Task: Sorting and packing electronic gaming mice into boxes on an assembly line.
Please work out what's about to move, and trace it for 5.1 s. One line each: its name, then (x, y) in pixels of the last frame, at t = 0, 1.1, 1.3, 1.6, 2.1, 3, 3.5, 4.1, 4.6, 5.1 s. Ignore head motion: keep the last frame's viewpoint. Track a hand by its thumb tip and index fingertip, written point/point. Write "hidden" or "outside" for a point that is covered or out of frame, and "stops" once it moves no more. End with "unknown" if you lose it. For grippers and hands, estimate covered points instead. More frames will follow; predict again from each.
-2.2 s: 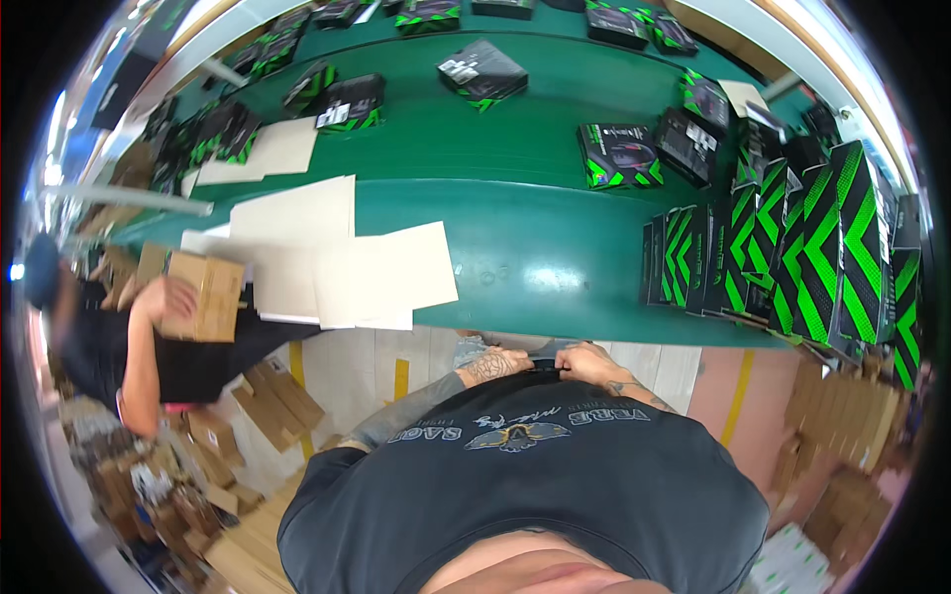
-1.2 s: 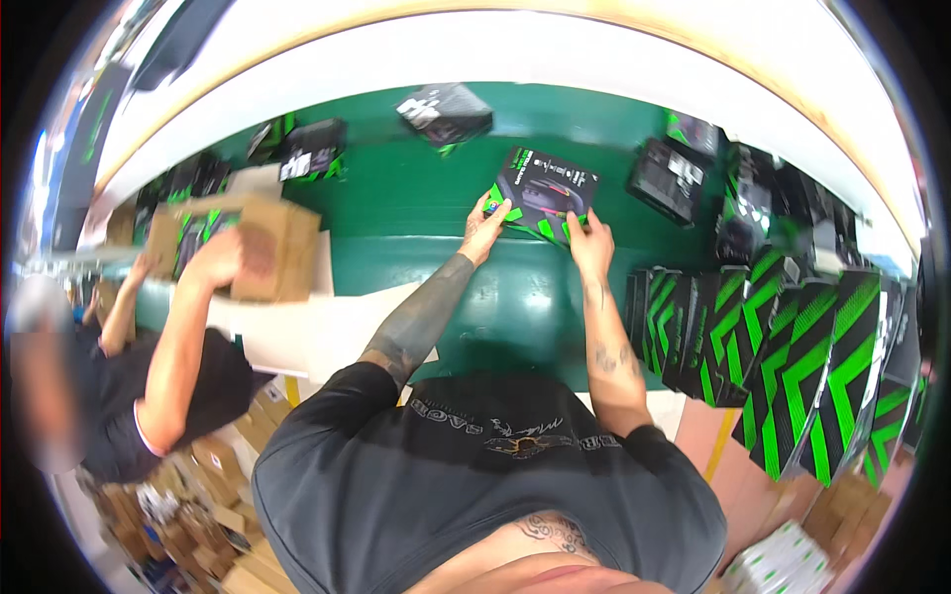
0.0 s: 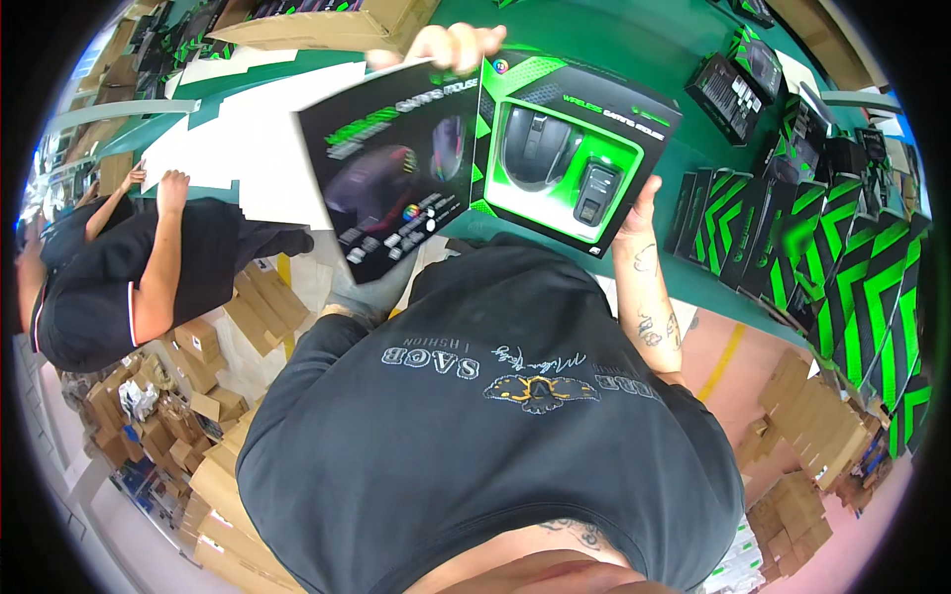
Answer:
black and green gaming mouse box: (565, 156) (551, 32) stops
black and green gaming mouse box: hidden outside (600, 62) (533, 117) (544, 158) (567, 128) (552, 31) (453, 18) stops
beige and white cardboard sheet: (381, 179) (381, 179) (381, 179) (381, 179) (381, 179) (381, 179) (381, 179) (381, 179) (309, 170) (210, 22)
left hand: (415, 61)/(485, 49) outside (582, 141)/(607, 118) (520, 107)/(460, 47) (533, 123)/(511, 72) (640, 335)/(700, 258) (442, 173)/(413, 155) (357, 224)/(340, 191) (298, 193)/(304, 183) (260, 45)/(264, 32)
right hand: (662, 182)/(597, 144) (618, 174)/(619, 162) (669, 126)/(613, 83) (602, 137)/(565, 120) (610, 167)/(585, 145) (664, 143)/(637, 132) (623, 49)/(608, 53) (584, 173)/(580, 171) (584, 170)/(580, 171) (591, 179)/(588, 180)

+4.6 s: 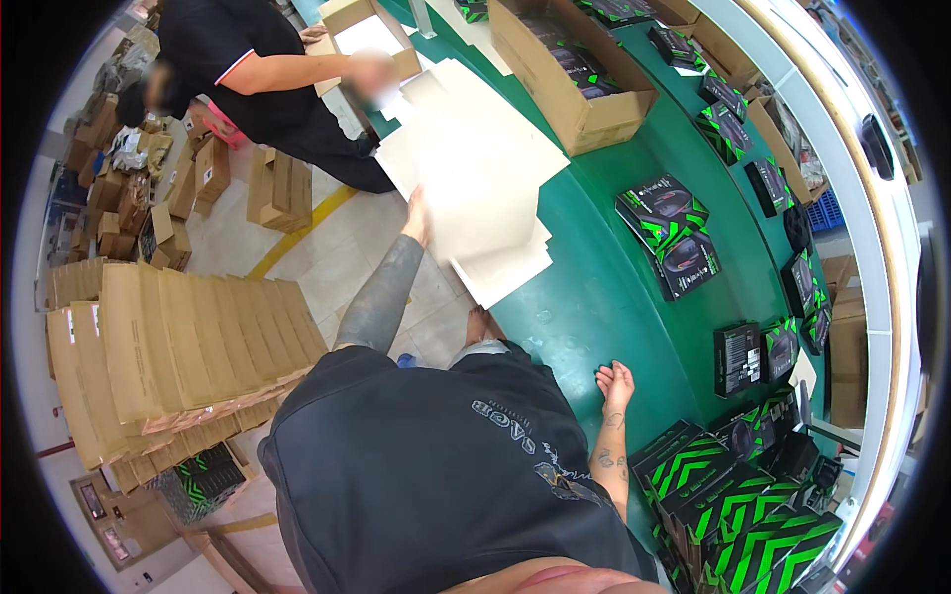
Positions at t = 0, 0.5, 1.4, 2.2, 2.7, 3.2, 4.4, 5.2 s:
black and green gaming mouse box: (737, 358) (737, 358) (737, 358) (737, 358) (737, 358) (737, 339) (687, 416) (653, 354)
beige and white cardboard sheet: (478, 186) (553, 11) (630, 56) (565, 51) (545, 28) stops
left hand: (434, 182)/(443, 181) (539, 64)/(551, 60) (591, 58)/(588, 55) (582, 80)/(570, 74) (570, 301)/(584, 276) (559, 339)/(564, 312) (595, 405)/(649, 330) (586, 331)/(597, 311)
right hand: (618, 363)/(614, 361) (616, 373)/(612, 371) (617, 383)/(613, 382) (614, 387)/(610, 388) (656, 362)/(657, 367) (719, 345)/(728, 358) (676, 440)/(665, 390) (657, 380)/(638, 359)

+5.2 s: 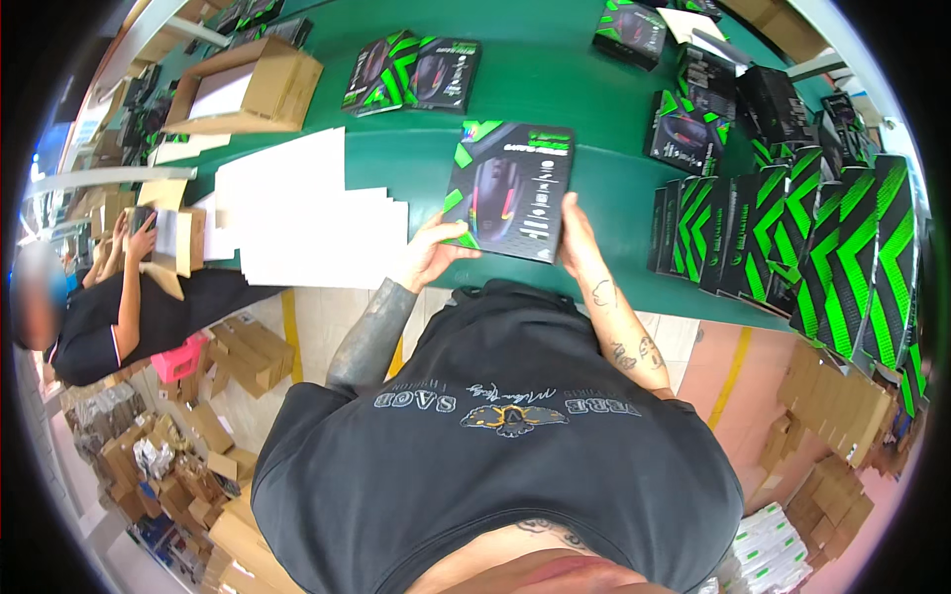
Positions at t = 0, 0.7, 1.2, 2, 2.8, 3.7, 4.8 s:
black and green gaming mouse box: (443, 71) (418, 45) (408, 27) (408, 27) (408, 27) hidden hidden
black and green gaming mouse box: (510, 190) (481, 49) stops
black and green gaming mouse box: (684, 131) (681, 116) (563, 99) (551, 164) (447, 59) (436, 61) (436, 61)
black and green gaming mouse box: (630, 30) (630, 30) (630, 30) (630, 30) (630, 30) (553, 45) (497, 137)
left hand: (460, 229)/(464, 200) (431, 61)/(431, 60) (529, 175)/(486, 107) (378, 190)/(444, 139) (406, 103)/(423, 98) (472, 190)/(462, 182) (363, 232)/(385, 201)
right hand: (566, 192)/(542, 190) (666, 127)/(685, 136) (600, 120)/(604, 107) (600, 211)/(606, 150) (561, 82)/(573, 83) (576, 48)/(579, 46) (535, 242)/(551, 154)

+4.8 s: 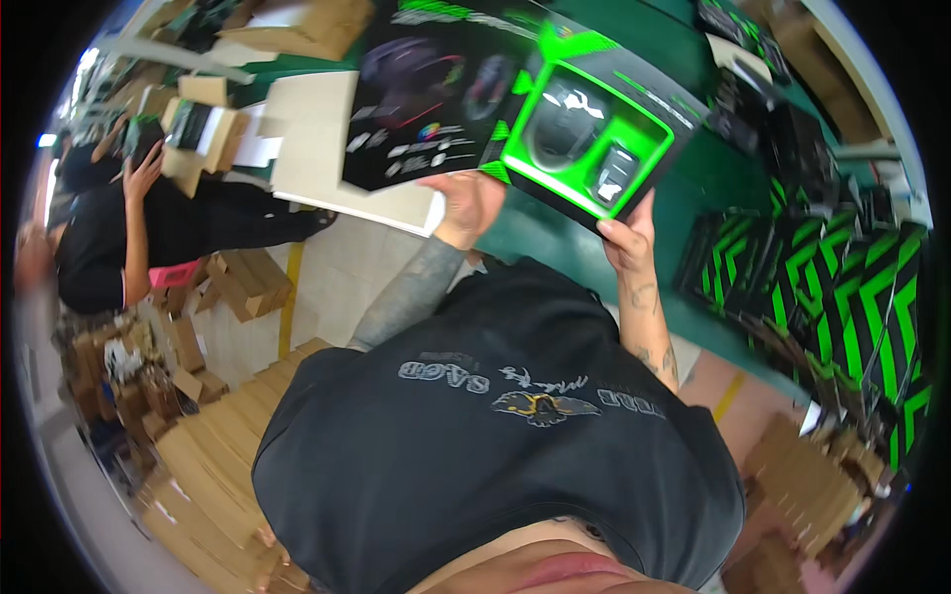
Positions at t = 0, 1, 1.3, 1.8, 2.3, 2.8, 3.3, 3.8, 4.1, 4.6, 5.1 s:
black and green gaming mouse box: (594, 126) (497, 76) (504, 63) (492, 10) stops
black and green gaming mouse box: (739, 104) (723, 132) (682, 108) (603, 171) (617, 190) (632, 191) (560, 51) (622, 26) stops
black and green gaming mouse box: hidden hidden hidden (731, 145) (731, 145) (731, 145) (731, 145) (697, 136) (649, 138) (636, 163) (626, 137)
left hand: (432, 167)/(466, 145) (493, 146)/(481, 145) (531, 104)/(525, 109) (563, 141)/(576, 138) (562, 245)/(556, 135) (497, 179)/(520, 137) (502, 109)/(500, 93) (515, 69)/(497, 61) (593, 198)/(584, 97) (598, 244)/(597, 142) (617, 265)/(631, 215)
right hand: (601, 228)/(636, 159) (724, 141)/(741, 163) (687, 130)/(696, 139) (662, 182)/(679, 157) (702, 199)/(656, 168) (696, 242)/(691, 186) (699, 157)/(688, 171) (689, 173)/(683, 170) (657, 202)/(660, 171) (681, 213)/(643, 175) (665, 205)/(632, 180)

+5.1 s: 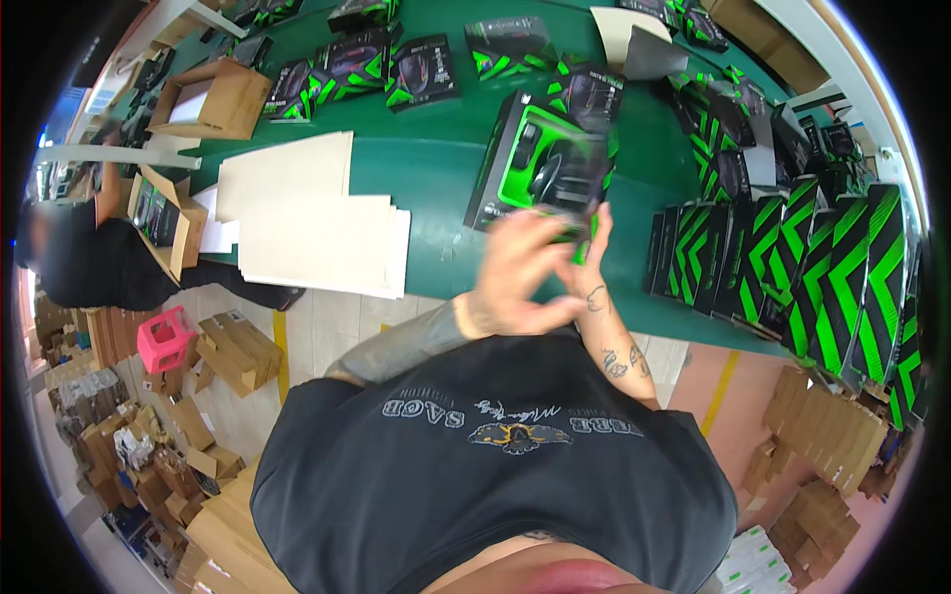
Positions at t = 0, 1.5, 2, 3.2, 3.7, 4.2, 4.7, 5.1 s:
black and green gaming mouse box: (542, 166) hidden (389, 32) stops
black and green gaming mouse box: (590, 97) (516, 139) (469, 109) (457, 43) stops
black and green gaming mouse box: (713, 116) (713, 116) (713, 116) (589, 131) (554, 204) (551, 173) (510, 173) (441, 83)
left hand: (564, 298)/(561, 252) (326, 235)/(397, 167) (419, 142)/(428, 129) (517, 185)/(499, 150) (542, 252)/(496, 160) (424, 206)/(383, 199) (466, 207)/(467, 190) (446, 150)/(434, 139)
right hand: (606, 211)/(568, 194) (530, 236)/(566, 163) (551, 213)/(561, 173) (577, 184)/(591, 165) (638, 184)/(593, 163) (648, 198)/(600, 152) (582, 158)/(558, 161) (649, 88)/(674, 87)

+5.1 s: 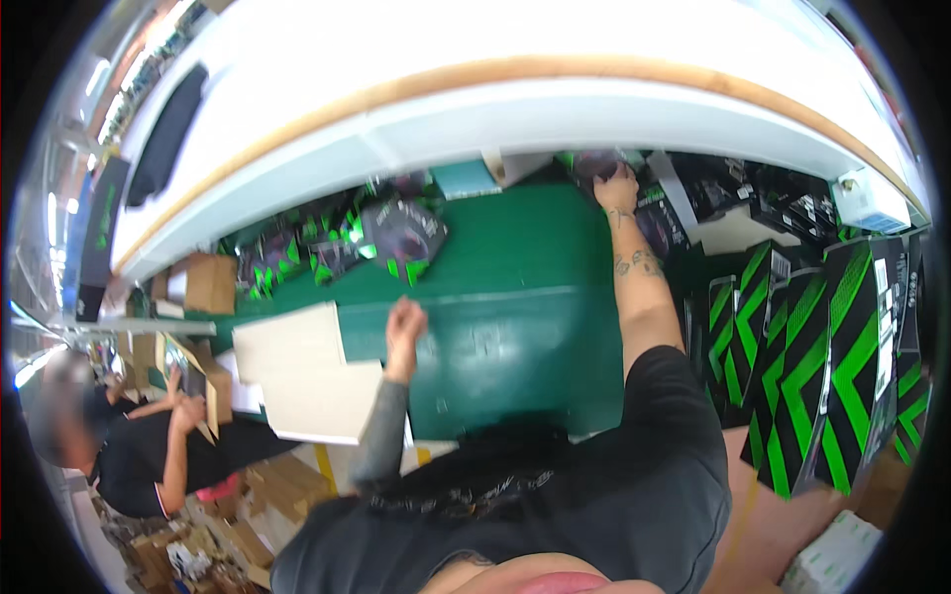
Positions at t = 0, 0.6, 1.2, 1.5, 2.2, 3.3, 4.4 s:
black and green gaming mouse box: (602, 168) (572, 176) (487, 396) (478, 419) (468, 399) (443, 193) (443, 193)
black and green gaming mouse box: hidden hidden hidden hidden hidden (593, 86) (543, 255)
left hand: (417, 312)/(408, 299) (425, 362)/(426, 358) (508, 423)/(463, 354) (501, 427)/(456, 367) (437, 429)/(435, 371) (429, 327)/(404, 315) (471, 338)/(432, 271)
right hand: (596, 175)/(621, 161) (591, 177)/(616, 151) (575, 274)/(550, 272) (589, 339)/(555, 313) (562, 351)/(540, 298) (584, 108)/(592, 112) (574, 267)/(578, 260)

